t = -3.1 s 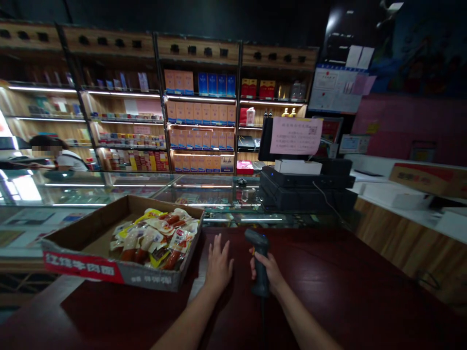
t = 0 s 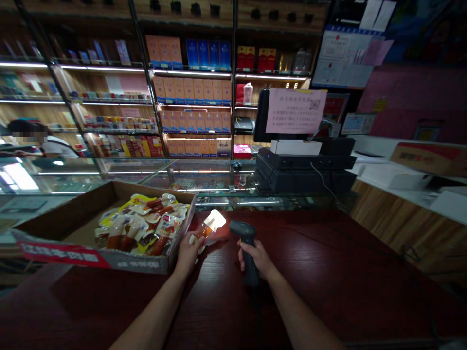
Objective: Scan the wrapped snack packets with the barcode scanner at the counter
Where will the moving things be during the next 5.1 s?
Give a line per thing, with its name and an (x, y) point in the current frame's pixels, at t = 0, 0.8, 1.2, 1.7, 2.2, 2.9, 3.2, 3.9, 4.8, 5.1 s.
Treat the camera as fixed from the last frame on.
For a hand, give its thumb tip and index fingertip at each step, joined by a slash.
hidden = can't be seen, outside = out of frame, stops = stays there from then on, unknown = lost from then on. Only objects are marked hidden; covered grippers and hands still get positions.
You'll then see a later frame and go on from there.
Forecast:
black handheld barcode scanner: (248, 248) (277, 232) (273, 235) (249, 234) (251, 238) (250, 239) (247, 240) (252, 237) (258, 233) (235, 234)
white-edged sausage snack packet: (208, 229) (238, 217) stops
white-edged sausage snack packet: hidden hidden hidden hidden (171, 204) (210, 226) (211, 226) (216, 226) (224, 223) (224, 223)
left hand: (205, 236)/(200, 234) (237, 223)/(234, 218) (240, 224)/(240, 220) (177, 205)/(174, 203) (173, 205)/(167, 209) (217, 229)/(208, 228) (217, 230)/(208, 228) (219, 227)/(212, 226) (223, 210)/(222, 208) (179, 213)/(172, 210)
right hand: (240, 242)/(240, 245) (267, 219)/(268, 225) (264, 222)/(264, 227) (243, 226)/(241, 231) (245, 230)/(243, 236) (245, 233)/(241, 234) (242, 236)/(238, 236) (246, 228)/(244, 232) (249, 218)/(248, 223) (228, 223)/(227, 226)

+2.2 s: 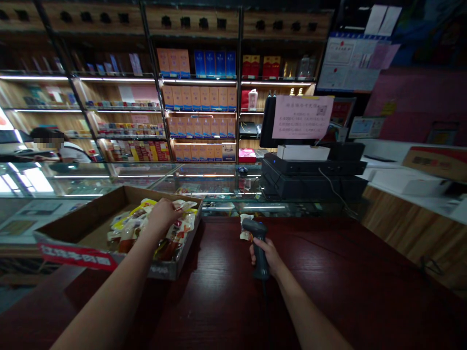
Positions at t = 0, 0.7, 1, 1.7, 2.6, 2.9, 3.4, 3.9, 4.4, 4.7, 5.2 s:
black handheld barcode scanner: (259, 245) (258, 246) (256, 248) (261, 245) (266, 241) (243, 240) (242, 247) (244, 243) (243, 245) (237, 254) (236, 255)
white-edged sausage snack packet: (181, 209) (219, 232) (220, 232) (224, 232) (233, 229) stops
clear-wrapped brown meat snack packet: hidden hidden hidden hidden hidden hidden (168, 229) (200, 224) (207, 232) stops
left hand: (181, 210)/(176, 214) (224, 235)/(215, 234) (224, 236)/(215, 234) (226, 233)/(219, 232) (230, 216)/(229, 214) (187, 219)/(181, 215) (176, 236)/(166, 229) (205, 229)/(200, 225) (208, 242)/(211, 237) (203, 242)/(211, 235) (206, 245)/(209, 231)
right hand: (253, 237)/(251, 243) (254, 241)/(249, 241) (250, 243)/(246, 243) (255, 235)/(252, 239) (258, 225)/(256, 230) (236, 229)/(234, 232) (237, 239)/(232, 241) (240, 237)/(235, 238) (238, 240)/(233, 239) (228, 253)/(226, 252) (226, 255)/(227, 254)

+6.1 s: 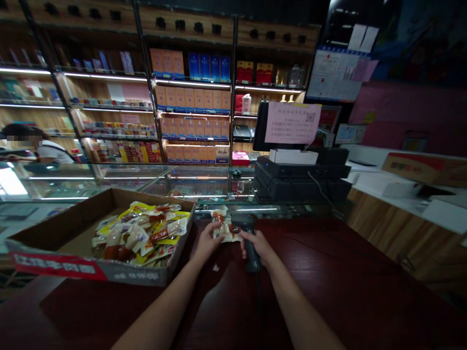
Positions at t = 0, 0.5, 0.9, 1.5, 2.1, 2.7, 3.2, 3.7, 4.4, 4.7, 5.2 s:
black handheld barcode scanner: (250, 244) (277, 244) (254, 242) (243, 251) (242, 251) (241, 254) (241, 252) (276, 241) (279, 245) (253, 245) (245, 251)
clear-wrapped brown meat snack packet: (222, 224) (243, 224) (238, 222) stops
white-edged sausage snack packet: hidden hidden hidden (174, 219) (201, 239) (203, 241) (203, 240) (244, 223) (257, 230) stops
left hand: (223, 236)/(221, 226) (246, 234)/(248, 225) (209, 221)/(213, 213) (173, 224)/(169, 221) (205, 246)/(200, 242) (205, 246)/(201, 244) (205, 245)/(201, 242) (250, 230)/(245, 220) (254, 227)/(251, 224) (206, 209)/(204, 207) (166, 216)/(158, 214)
right hand: (240, 231)/(240, 236) (267, 230)/(267, 233) (246, 232)/(245, 236) (238, 245)/(233, 246) (236, 246)/(232, 247) (233, 248)/(232, 250) (234, 246)/(231, 248) (268, 225)/(267, 229) (271, 231)/(269, 234) (245, 232)/(245, 238) (239, 244)/(235, 246)

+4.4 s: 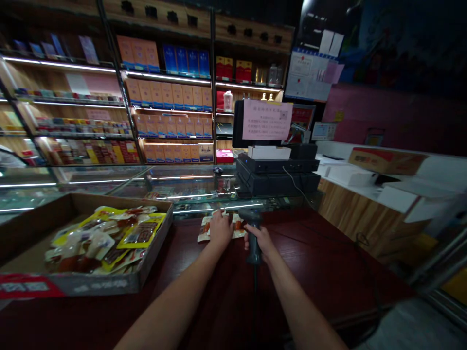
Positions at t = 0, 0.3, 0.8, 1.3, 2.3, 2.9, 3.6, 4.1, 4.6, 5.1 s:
black handheld barcode scanner: (253, 237) (229, 240) (221, 246) (220, 248) (218, 251) (218, 251) (263, 237) (250, 242) (213, 247) (213, 253)
white-edged sausage snack packet: hidden hidden (137, 213) (157, 205) (179, 242) (180, 243) (225, 219) (226, 223) stops
left hand: (232, 222)/(229, 220) (180, 208)/(179, 207) (139, 220)/(130, 218) (160, 213)/(152, 214) (179, 249)/(175, 250) (181, 248)/(177, 248) (232, 224)/(230, 221) (221, 224)/(221, 221) (134, 213)/(134, 209) (124, 218)/(117, 216)
right hand: (245, 225)/(245, 228) (221, 228)/(222, 234) (215, 240)/(212, 243) (214, 242)/(211, 243) (208, 246)/(210, 249) (210, 244)/(210, 247) (255, 223)/(254, 227) (241, 230)/(241, 234) (205, 240)/(205, 242) (206, 247)/(203, 248)

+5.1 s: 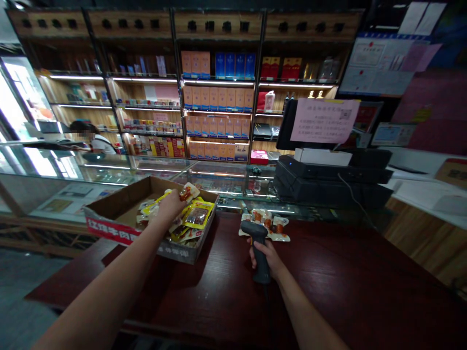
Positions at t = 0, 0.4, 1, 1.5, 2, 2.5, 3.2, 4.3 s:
black handheld barcode scanner: (259, 248) (260, 247) (260, 248) (257, 251) (256, 257) (256, 258) (297, 242) (259, 239)
clear-wrapped brown meat snack packet: (187, 194) (214, 203) (225, 232) (227, 231) (225, 227) (224, 227) (262, 218) (272, 226)
left hand: (186, 200)/(180, 198) (214, 208)/(209, 202) (225, 234)/(222, 230) (225, 231)/(224, 232) (225, 230)/(220, 230) (225, 230)/(222, 230) (260, 222)/(255, 214) (194, 208)/(197, 200)
right hand: (254, 241)/(248, 241) (254, 240)/(250, 241) (255, 242)/(250, 241) (251, 245)/(247, 245) (247, 255)/(246, 255) (248, 255)/(247, 256) (286, 226)/(285, 230) (252, 229)/(250, 232)

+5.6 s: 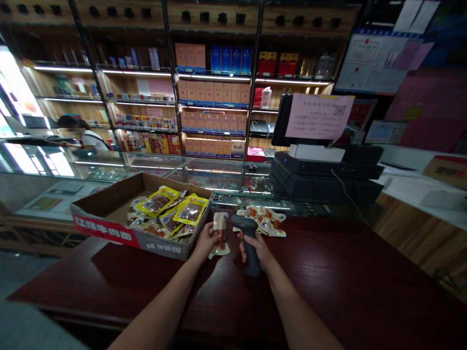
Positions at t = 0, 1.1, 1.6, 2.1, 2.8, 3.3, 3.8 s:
black handheld barcode scanner: (250, 243) (250, 241) (302, 239) (312, 240) (252, 232) (251, 240) (256, 237)
white-edged sausage snack packet: (220, 234) (220, 232) (266, 219) (278, 219) (273, 226) stops
yellow snack packet with clear window: (190, 211) (190, 211) (190, 211) (190, 211) (194, 208) (187, 197) (217, 216)
left hand: (224, 234)/(218, 224) (222, 233)/(220, 227) (262, 217)/(260, 218) (269, 212)/(271, 210) (194, 208)/(184, 205) (185, 197)/(182, 195) (218, 219)/(216, 214)
right hand: (244, 235)/(239, 236) (243, 234)/(241, 236) (294, 224)/(290, 227) (305, 224)/(299, 226) (246, 224)/(243, 227) (246, 232)/(242, 234) (250, 229)/(247, 232)

